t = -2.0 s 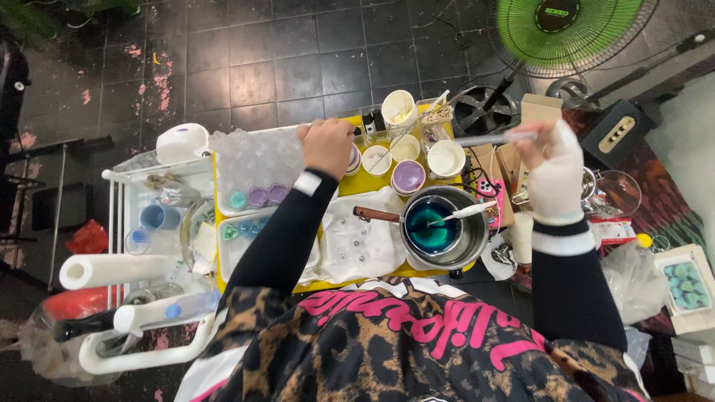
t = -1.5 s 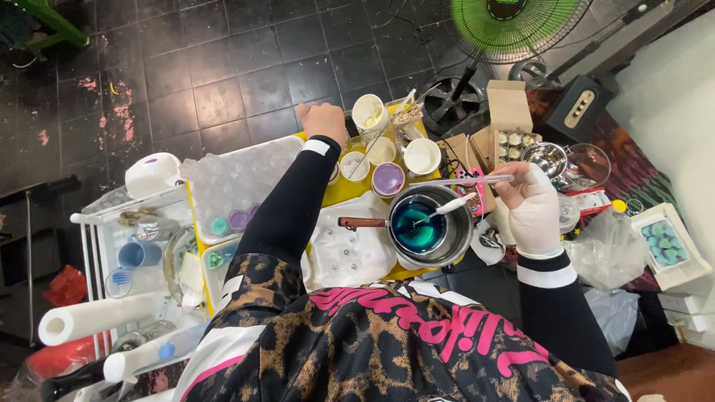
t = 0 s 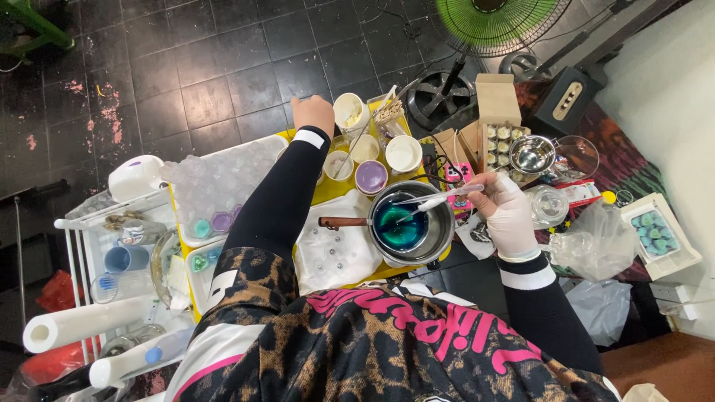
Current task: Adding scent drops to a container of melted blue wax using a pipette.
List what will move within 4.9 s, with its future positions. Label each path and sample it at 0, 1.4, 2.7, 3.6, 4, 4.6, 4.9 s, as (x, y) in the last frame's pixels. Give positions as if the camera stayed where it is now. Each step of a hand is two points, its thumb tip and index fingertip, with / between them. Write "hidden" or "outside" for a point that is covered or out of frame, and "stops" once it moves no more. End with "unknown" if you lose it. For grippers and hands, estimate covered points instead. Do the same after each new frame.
clear plastic pipette: (445, 194) hidden (401, 220) (409, 248) (415, 249) (423, 261) (434, 267)
small amber scent bottle: hidden (330, 230) (332, 283) (337, 317) (338, 311) (341, 311) (349, 314)
small black bottle cap: hidden hidden hidden (299, 388) (305, 375) (317, 368) (353, 354)
left hand: (322, 114)/(322, 115) (342, 233)/(334, 222) (352, 282)/(341, 262) (355, 327)/(364, 313) (361, 313)/(370, 293) (363, 315)/(372, 285) (373, 321)/(386, 288)
right hand: (470, 193)/(471, 184) (366, 241)/(362, 205) (326, 275)/(347, 267) (346, 339)/(347, 304) (351, 326)/(348, 305) (349, 328)/(355, 304) (377, 341)/(357, 333)

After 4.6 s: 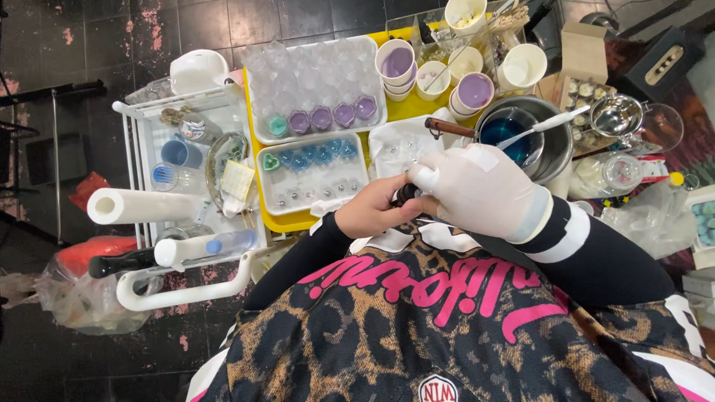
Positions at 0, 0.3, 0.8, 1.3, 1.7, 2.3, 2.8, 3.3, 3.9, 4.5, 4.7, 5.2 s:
clear plastic pipette: (508, 143) (523, 146) (510, 187) (504, 208) (512, 205) hidden hidden (579, 243) (581, 245) (585, 241) (587, 226) (592, 170)
small amber scent bottle: (402, 197) (411, 199) (402, 188) (397, 188) (393, 186) (409, 173) (412, 174) (401, 177) (406, 188) (406, 192) (404, 191) (395, 182)
small black bottle cap: (411, 191) (444, 189) (496, 186) (455, 178) (458, 170) stops
left hand: (419, 209)/(433, 184) (428, 217)/(446, 188) (419, 200)/(410, 197) (412, 199)/(404, 198) (409, 197)/(402, 196) (425, 186)/(421, 183) (427, 188)/(423, 185) (415, 189)/(412, 186) (422, 197)/(417, 194) (421, 202)/(417, 198) (419, 202)/(415, 196) (408, 197)/(409, 182)
right hand: (413, 207)/(424, 183) (442, 219)/(426, 205) (473, 199)/(496, 183) (447, 185)/(455, 178) (448, 180)/(458, 177) (529, 184)/(539, 194) (522, 190)/(535, 199) (522, 198)/(547, 193) (526, 193)/(557, 195) (529, 197)/(552, 195) (536, 200)/(564, 194) (635, 167)/(608, 162)

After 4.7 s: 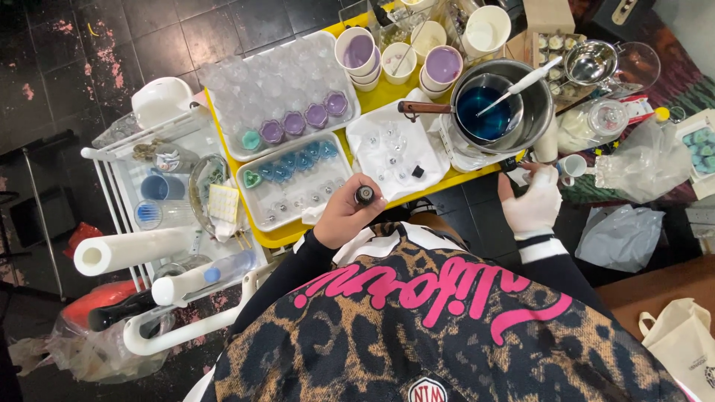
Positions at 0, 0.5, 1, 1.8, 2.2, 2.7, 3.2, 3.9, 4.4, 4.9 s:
clear plastic pipette: (554, 195) (537, 145) (464, 122) (441, 164) (428, 176) (422, 175) (418, 179) (415, 150) (400, 142) (388, 138)
small amber scent bottle: (364, 195) (353, 189) (340, 189) (344, 192) (344, 199) (343, 199) (343, 199) (347, 178) (341, 170) (327, 166)
left hand: (381, 203)/(376, 199) (368, 202)/(367, 186) (338, 204)/(348, 186) (348, 202)/(350, 187) (347, 213)/(355, 193) (343, 212)/(353, 193) (346, 212)/(353, 193) (349, 188)/(344, 172) (348, 180)/(342, 165) (339, 175)/(325, 161)
right hand: (501, 177)/(527, 166) (577, 136)/(552, 134) (491, 134)/(493, 126) (498, 149)/(499, 143) (459, 158)/(472, 159) (451, 168)/(470, 158) (446, 165)/(462, 164) (456, 146)/(452, 127) (444, 128)/(435, 114) (425, 130)/(419, 115)

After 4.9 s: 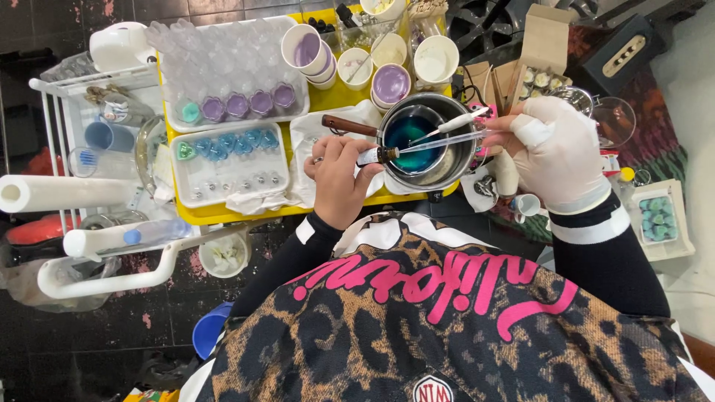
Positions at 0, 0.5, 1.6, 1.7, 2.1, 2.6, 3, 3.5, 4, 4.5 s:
clear plastic pipette: (449, 141) (443, 139) (441, 132) (442, 131) (450, 119) (445, 118) (445, 116) (442, 118) stops
small amber scent bottle: (373, 155) (370, 153) (370, 149) (371, 147) (385, 139) (385, 139) (385, 137) (382, 136) (378, 137) (375, 138)
left hand: (384, 167)/(373, 149) (380, 163)/(370, 148) (380, 159)/(370, 142) (381, 156)/(371, 139) (391, 148)/(382, 134) (390, 146)/(384, 132) (388, 145)/(383, 131) (384, 144)/(377, 130) (380, 144)/(373, 130) (377, 146)/(370, 131)
right hand: (489, 141)/(490, 125) (480, 135)/(487, 128) (479, 124)/(488, 122) (482, 122)/(494, 120) (505, 106)/(503, 101) (496, 100)/(495, 96) (495, 101)/(498, 97) (488, 103)/(496, 101) (484, 105)/(491, 104) (482, 111)/(489, 109)

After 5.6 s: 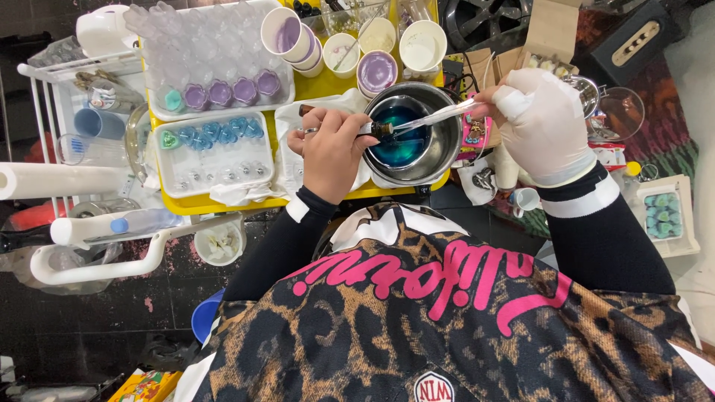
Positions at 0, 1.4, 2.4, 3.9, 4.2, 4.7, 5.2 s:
clear plastic pipette: (438, 116) (440, 120) (443, 120) (444, 121) (447, 120) (450, 119) (451, 124)
right hand: (481, 107)/(486, 104) (486, 116)/(489, 117) (485, 119)/(489, 109) (474, 123)/(489, 112) (477, 124)/(492, 113) (488, 119)/(504, 111) (497, 120)/(502, 121)

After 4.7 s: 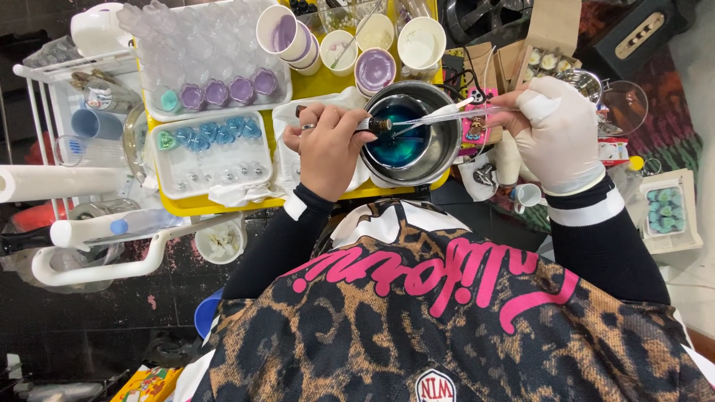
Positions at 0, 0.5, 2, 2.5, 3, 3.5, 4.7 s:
clear plastic pipette: (449, 116) (450, 121) (449, 126) (446, 126) (440, 126) (435, 128) (433, 130)
right hand: (488, 116)/(504, 107) (496, 116)/(502, 117) (485, 126)/(502, 125) (482, 125)/(495, 125) (480, 124)/(491, 123) (470, 132)/(477, 131) (463, 134)/(470, 129)

